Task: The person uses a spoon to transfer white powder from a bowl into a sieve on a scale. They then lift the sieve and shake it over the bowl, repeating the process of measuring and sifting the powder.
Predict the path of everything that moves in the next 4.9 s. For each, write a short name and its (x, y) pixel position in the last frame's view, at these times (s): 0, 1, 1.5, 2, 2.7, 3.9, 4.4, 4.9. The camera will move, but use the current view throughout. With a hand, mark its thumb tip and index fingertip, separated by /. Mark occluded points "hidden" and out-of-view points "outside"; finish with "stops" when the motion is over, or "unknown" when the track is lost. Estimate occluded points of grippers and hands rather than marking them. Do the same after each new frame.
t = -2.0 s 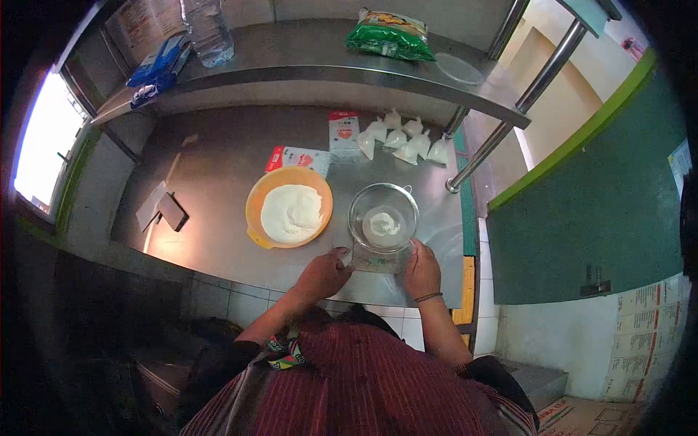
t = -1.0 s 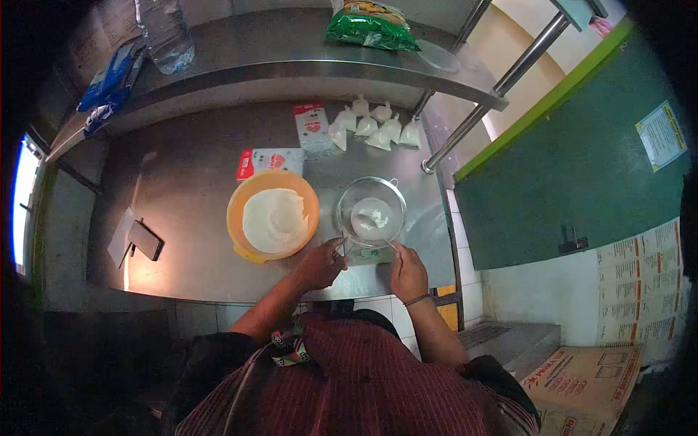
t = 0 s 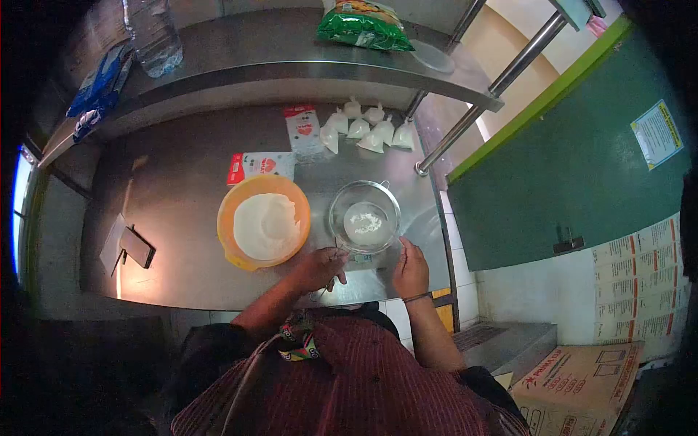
metal spoon: (383, 227) (369, 239) (376, 234) (381, 232) (370, 240) (384, 233) (381, 236) (387, 231)
left hand: (346, 255)/(346, 256) (347, 258)/(345, 250) (346, 261)/(345, 251) (344, 256)/(345, 250) (341, 259)/(343, 254) (334, 259)/(340, 255) (331, 261)/(338, 259) (340, 269)/(339, 256)
right hand: (401, 250)/(402, 236) (388, 268)/(388, 252) (396, 259)/(396, 244) (398, 259)/(397, 244) (389, 269)/(387, 254) (403, 258)/(402, 243) (398, 261)/(397, 244) (403, 262)/(403, 247)

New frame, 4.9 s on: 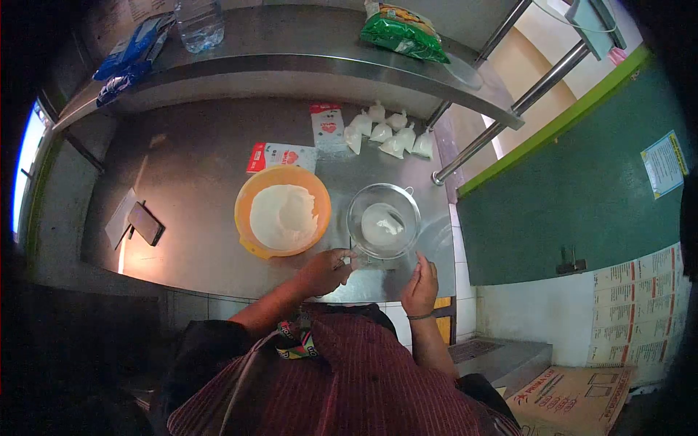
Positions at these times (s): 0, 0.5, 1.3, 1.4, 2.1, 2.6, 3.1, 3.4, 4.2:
metal mesh sieve: (384, 221) (388, 218) (271, 201) (267, 203) (267, 201) (248, 191) (238, 190) (236, 190) (272, 185)
metal spoon: (405, 232) (421, 225) (375, 212) (376, 213) (374, 221) (371, 224) (364, 227) (358, 226) (305, 222)
left hand: (356, 265)/(355, 253) (356, 268)/(353, 248) (253, 255)/(250, 235) (247, 256)/(247, 236) (238, 253)/(243, 234) (223, 239)/(236, 231) (220, 240)/(236, 228) (220, 241)/(236, 230) (259, 251)/(250, 224)
right hand: (418, 264)/(418, 250) (433, 262)/(434, 248) (400, 250)/(397, 234) (400, 251)/(396, 235) (399, 257)/(395, 242) (396, 259)/(392, 244) (391, 262)/(387, 247) (386, 260)/(382, 246) (329, 227)/(328, 222)

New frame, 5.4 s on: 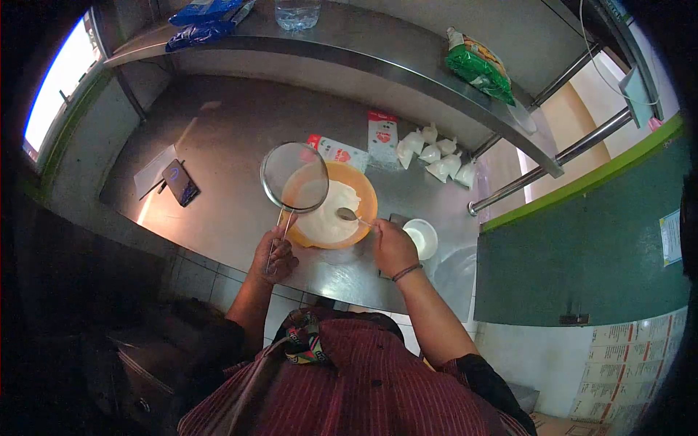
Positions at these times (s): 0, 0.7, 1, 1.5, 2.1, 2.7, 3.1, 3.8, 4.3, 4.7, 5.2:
metal mesh sieve: (294, 178) (301, 179) (302, 179) (304, 179) (304, 179) (303, 178) (304, 177) (303, 178) (317, 178) stops
metal spoon: (356, 218) (345, 230) (353, 227) (352, 226) (352, 225) (352, 225) (353, 224) (355, 225) (356, 225) stops
left hand: (273, 224)/(293, 213) (279, 226)/(297, 216) (281, 225)/(298, 218) (281, 225)/(298, 218) (280, 227)/(298, 219) (280, 224)/(297, 218) (281, 223)/(297, 216) (279, 223)/(296, 216) (288, 229)/(295, 213) (288, 232)/(298, 217) (289, 244)/(286, 212)
right hand: (377, 225)/(376, 221) (361, 225)/(359, 228) (371, 223)/(366, 225) (378, 225)/(373, 228) (380, 227)/(373, 227) (381, 226)/(374, 228) (381, 226)/(374, 227) (381, 229)/(376, 227) (384, 231)/(376, 230) (381, 231)/(374, 230) (389, 231)/(380, 229)

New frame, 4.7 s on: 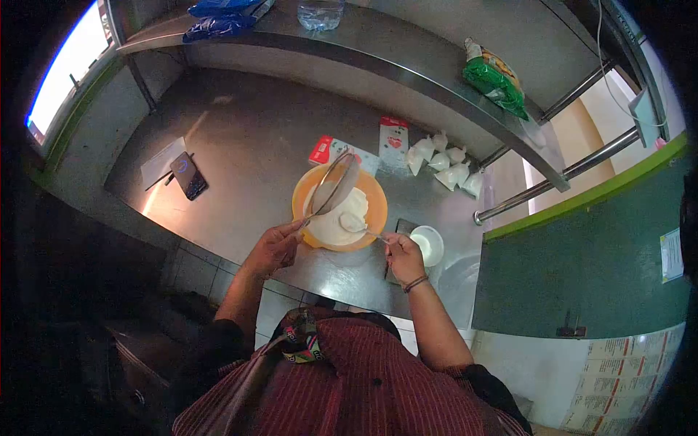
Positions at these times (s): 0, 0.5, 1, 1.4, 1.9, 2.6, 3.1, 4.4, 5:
metal mesh sieve: (334, 183) (331, 182) (309, 184) (330, 199) (375, 209) (433, 239) stops
metal spoon: (365, 229) (370, 227) (383, 213) (374, 208) (384, 216) (441, 247) (438, 253) (451, 258) (448, 255)
left hand: (299, 232)/(309, 218) (300, 244)/(298, 212) (286, 244)/(280, 212) (300, 254)/(299, 224) (336, 259)/(338, 230) (391, 273)/(397, 246) (392, 274)/(397, 248) (394, 279)/(387, 257) (394, 280)/(388, 258)
right hand: (390, 235)/(383, 234) (398, 236)/(389, 234) (412, 229)/(403, 225) (406, 223)/(396, 220) (415, 235)/(405, 230) (460, 270)/(453, 263) (454, 274)/(449, 268) (465, 279)/(463, 266) (460, 279)/(458, 268)

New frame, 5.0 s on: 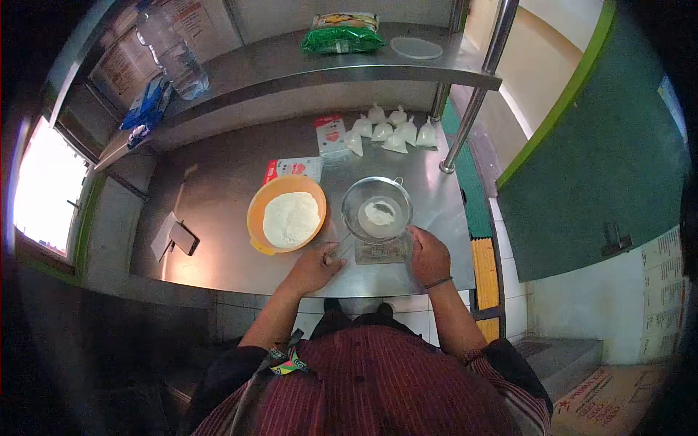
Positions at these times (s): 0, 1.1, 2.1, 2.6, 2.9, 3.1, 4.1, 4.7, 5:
metal spoon: (393, 216) (389, 217) (387, 224) (386, 220) (386, 221) (384, 227) (391, 216) (393, 219) (393, 212)
right hand: (417, 236)/(412, 226) (415, 242)/(407, 226) (415, 252)/(406, 239) (410, 245)/(403, 234) (407, 247)/(402, 236) (407, 253)/(401, 241) (413, 235)/(407, 226) (415, 241)/(407, 230) (417, 232)/(410, 221)

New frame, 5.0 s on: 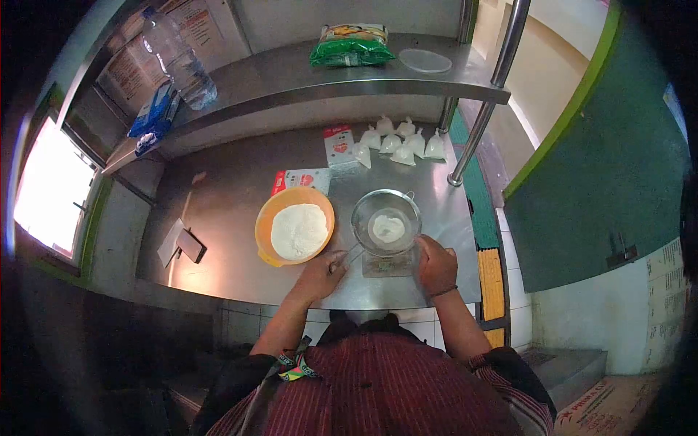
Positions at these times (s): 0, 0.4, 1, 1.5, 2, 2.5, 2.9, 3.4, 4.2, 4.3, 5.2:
right hand: (425, 247)/(418, 236) (417, 263)/(411, 253) (427, 247)/(420, 234) (428, 250)/(421, 239) (428, 247)/(422, 238) (421, 241)/(415, 236) (418, 256)/(411, 250) (421, 243)/(415, 233) (420, 247)/(414, 237) (423, 242)/(418, 230) (420, 252)/(415, 241)

